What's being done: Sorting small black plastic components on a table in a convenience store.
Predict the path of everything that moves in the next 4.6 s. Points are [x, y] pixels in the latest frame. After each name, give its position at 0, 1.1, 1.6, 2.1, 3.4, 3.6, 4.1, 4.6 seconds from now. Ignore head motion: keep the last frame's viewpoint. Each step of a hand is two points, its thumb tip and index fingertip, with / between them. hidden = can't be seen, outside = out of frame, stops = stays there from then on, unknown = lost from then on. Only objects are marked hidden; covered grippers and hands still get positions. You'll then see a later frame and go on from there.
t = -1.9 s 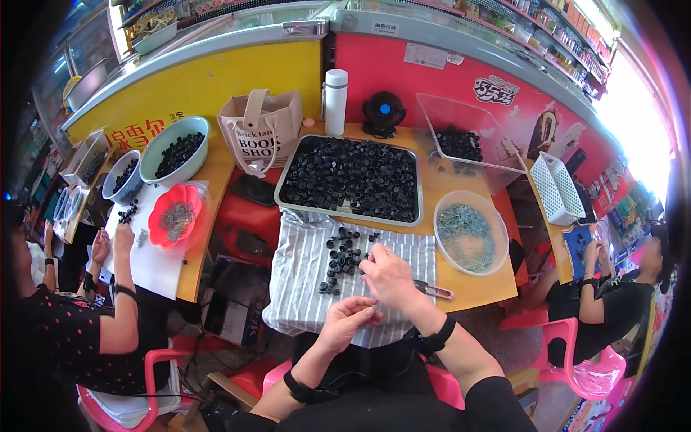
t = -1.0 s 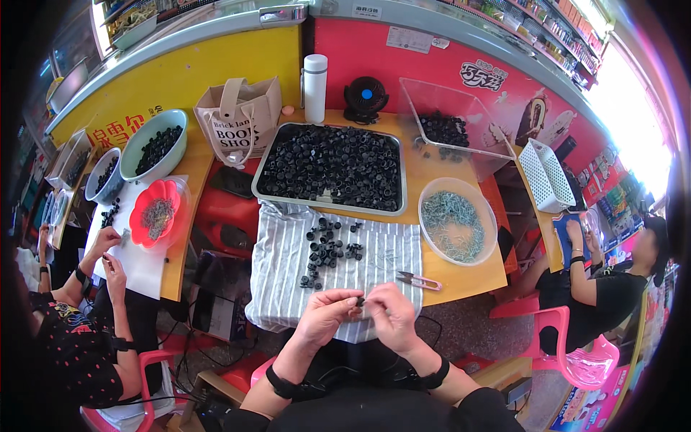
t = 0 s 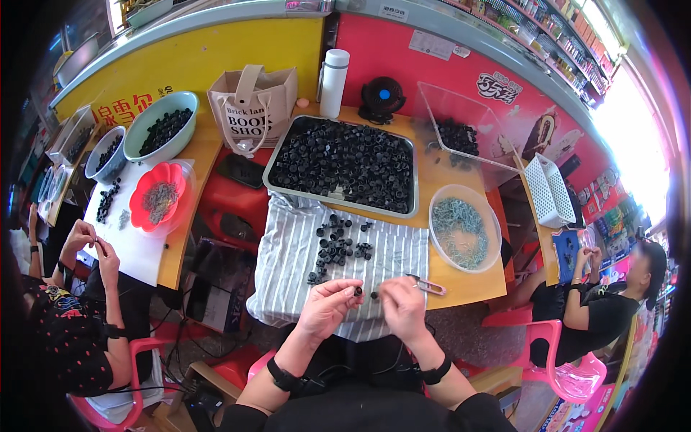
left hand: [347, 289]/[357, 282] [349, 292]/[357, 283] [348, 292]/[357, 284] [349, 292]/[357, 283] [351, 301]/[355, 287] [351, 305]/[354, 290] stops
right hand: [383, 292]/[383, 288] [379, 291]/[379, 290] [378, 290]/[378, 290] [379, 297]/[377, 294] [378, 300]/[379, 290] [368, 307]/[369, 297] [364, 308]/[368, 303] [363, 308]/[367, 304]

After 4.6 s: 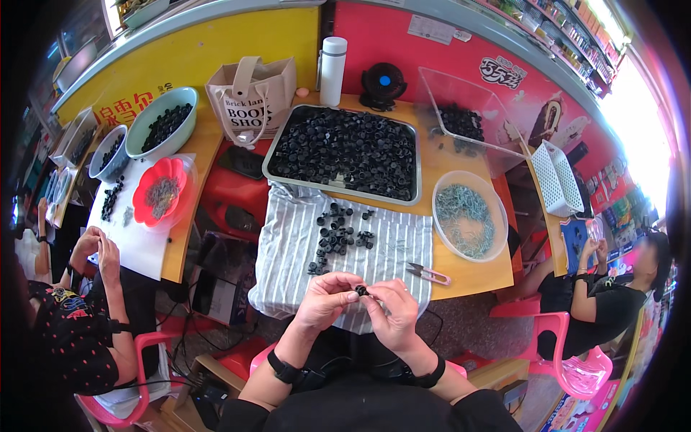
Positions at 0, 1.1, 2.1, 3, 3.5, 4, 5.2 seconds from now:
small black plastic insert: hidden hidden hidden hidden [375, 249] [364, 286] [364, 287]
left hand: [354, 297]/[357, 281] [354, 297]/[360, 285] [354, 287]/[361, 281] [355, 284]/[363, 269] [358, 284]/[365, 272] [356, 287]/[360, 281] [357, 288]/[362, 281]
right hand: [365, 298]/[369, 294] [362, 300]/[367, 298] [360, 292]/[366, 285] [437, 174]/[440, 157] [371, 257]/[372, 250] [373, 288]/[375, 283] [391, 264]/[391, 261]

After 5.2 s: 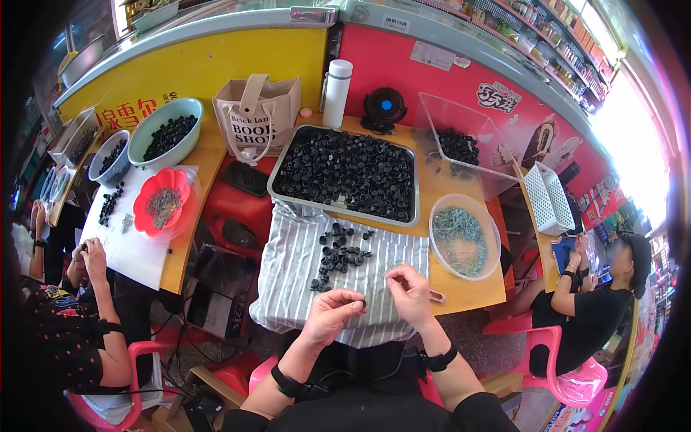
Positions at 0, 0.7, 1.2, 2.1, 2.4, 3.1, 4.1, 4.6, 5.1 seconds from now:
small black plastic insert: [363, 303] [362, 302] [362, 302] [367, 303] [380, 295] stops
left hand: [356, 305]/[360, 297] [354, 302]/[358, 295] [355, 302]/[360, 296] [358, 304]/[365, 296] [319, 291]/[315, 286] [337, 281]/[339, 268] [339, 285]/[338, 276] [338, 285]/[339, 276] [334, 282]/[336, 273]
right hand: [388, 282]/[389, 279] [366, 305]/[369, 303] [368, 304]/[370, 302] [371, 308]/[372, 302] [382, 301]/[382, 295] [380, 299]/[380, 293] stops

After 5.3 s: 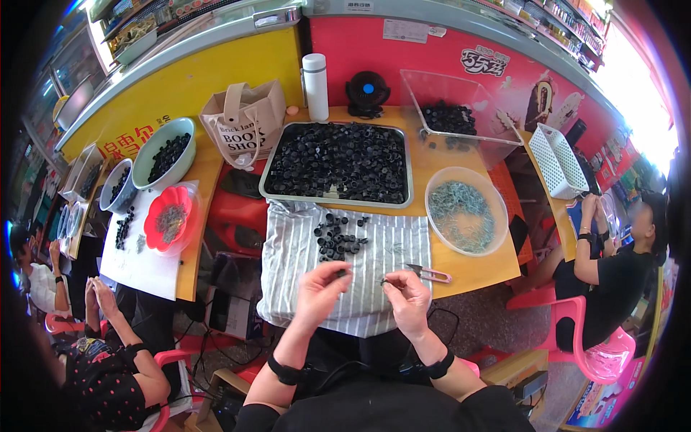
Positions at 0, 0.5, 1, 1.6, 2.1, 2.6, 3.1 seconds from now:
small black plastic insert: [384, 281] [394, 284] [377, 300] [371, 299] hidden hidden hidden
black plastic cap: [341, 273] [364, 289] [361, 290] [366, 295] stops
left hand: [348, 279]/[348, 266] [360, 296]/[370, 280] [354, 293]/[364, 283] [355, 297]/[363, 285] [354, 298]/[361, 286] [357, 301]/[361, 292] [356, 303]/[360, 294]
right hand: [383, 286]/[383, 281] [395, 288]/[397, 282] [379, 306]/[381, 299] [374, 306]/[376, 299] [371, 304]/[374, 299] [367, 305]/[372, 301] [364, 306]/[368, 303]

